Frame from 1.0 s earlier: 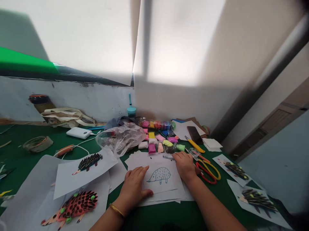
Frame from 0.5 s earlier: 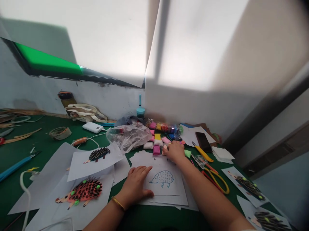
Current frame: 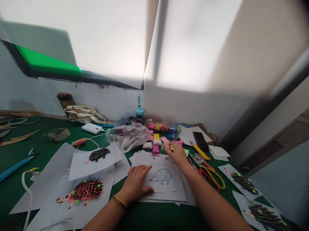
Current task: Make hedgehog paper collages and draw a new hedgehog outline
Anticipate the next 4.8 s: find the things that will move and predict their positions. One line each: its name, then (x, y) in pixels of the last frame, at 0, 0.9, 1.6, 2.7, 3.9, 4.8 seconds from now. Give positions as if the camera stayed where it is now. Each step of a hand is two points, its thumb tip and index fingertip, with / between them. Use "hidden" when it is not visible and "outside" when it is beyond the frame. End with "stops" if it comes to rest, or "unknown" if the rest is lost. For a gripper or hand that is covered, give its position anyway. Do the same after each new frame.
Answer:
peach clay packet: (165, 146) (164, 152) (159, 169) (157, 175) (157, 179) (157, 181)
left hand: (153, 191)/(152, 167) (150, 164)/(151, 162) (152, 170)/(154, 168) (155, 178)/(156, 174) (157, 181)/(157, 181) (155, 181)/(157, 181)
right hand: (168, 147)/(168, 146) (165, 155)/(163, 154) (158, 172)/(157, 166) (161, 178)/(158, 172) (160, 183)/(157, 181) (161, 183)/(158, 183)

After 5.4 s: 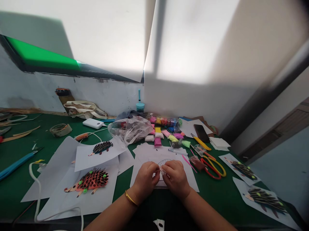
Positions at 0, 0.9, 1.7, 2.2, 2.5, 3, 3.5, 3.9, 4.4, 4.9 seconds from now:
peach clay packet: (161, 170) (163, 168) (168, 162) (171, 138) (166, 140) stops
pinch of peach clay: hidden hidden (153, 162) (150, 162) (149, 164) (154, 164) (158, 166) stops
left hand: (157, 171)/(160, 171) (159, 170)/(161, 168) (152, 161)/(154, 159) (154, 161)/(154, 155) (155, 163)/(155, 162) (154, 160)/(156, 165) (157, 164)/(157, 165) (157, 165)/(158, 173) (157, 165)/(158, 170) (159, 166)/(159, 170)
right hand: (164, 171)/(162, 170) (164, 171)/(162, 168) (165, 166)/(165, 156) (172, 140)/(170, 136) (166, 141)/(166, 138) (161, 163)/(158, 157) (160, 167)/(158, 166) stops

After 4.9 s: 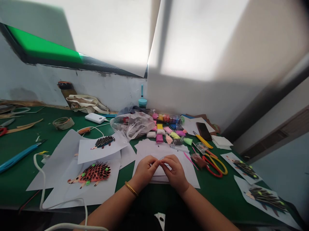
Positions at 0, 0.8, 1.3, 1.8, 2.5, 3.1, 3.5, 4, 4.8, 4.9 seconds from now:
pinch of peach clay: (161, 162) hidden hidden hidden (162, 165) (162, 164) hidden hidden (168, 160) (167, 159)
left hand: (161, 162)/(161, 166) (150, 149)/(149, 148) (151, 147)/(151, 148) (161, 161)/(161, 165) (163, 165)/(162, 167) (162, 165)/(160, 167) (159, 159)/(163, 157) (160, 159)/(162, 159) (162, 163)/(163, 160) (162, 163)/(163, 161)
right hand: (162, 164)/(160, 163) (184, 155)/(182, 149) (184, 156)/(181, 151) (161, 166)/(159, 161) (164, 166)/(162, 166) (165, 167)/(162, 166) (169, 160)/(166, 156) (171, 159)/(169, 162) (168, 159)/(168, 161) (169, 159)/(167, 159)

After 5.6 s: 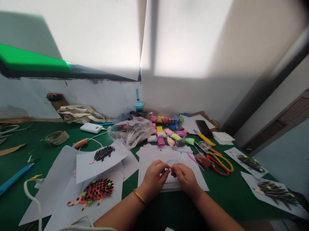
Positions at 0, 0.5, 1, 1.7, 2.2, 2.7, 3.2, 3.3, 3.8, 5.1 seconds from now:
pinch of peach clay: (170, 169) (171, 167) (176, 160) (167, 168) (169, 169) (173, 164) (164, 168) (163, 168) (164, 169) (167, 170)
small peach clay ball: hidden (163, 162) (157, 159) (149, 156) stops
left hand: (169, 170)/(170, 170) (162, 163)/(164, 160) (157, 158)/(157, 159) (168, 168)/(167, 172) (168, 167)/(170, 175) (163, 171)/(162, 159) (164, 182)/(162, 160) (163, 183)/(161, 160) (164, 183)/(162, 161) (166, 170)/(166, 169)
right hand: (175, 167)/(171, 173) (172, 167)/(170, 167) (176, 161)/(175, 159) (169, 172)/(166, 167) (171, 172)/(168, 168) (173, 165)/(173, 165) (166, 169)/(163, 169) (166, 169)/(162, 170) (165, 169)/(164, 170) (169, 171)/(168, 174)

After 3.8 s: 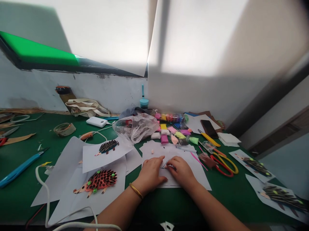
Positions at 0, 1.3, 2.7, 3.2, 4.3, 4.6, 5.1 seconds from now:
left hand: (166, 179)/(165, 157) (170, 167)/(169, 166) (171, 167)/(172, 166) (170, 167)/(170, 168) (169, 166)/(171, 163) (170, 165)/(168, 167) (170, 167)/(170, 165)
right hand: (168, 165)/(167, 166) (172, 167)/(171, 170) (172, 169)/(170, 170) (169, 171)/(170, 170) (171, 168)/(172, 173) (170, 170)/(170, 170) (172, 169)/(172, 172)

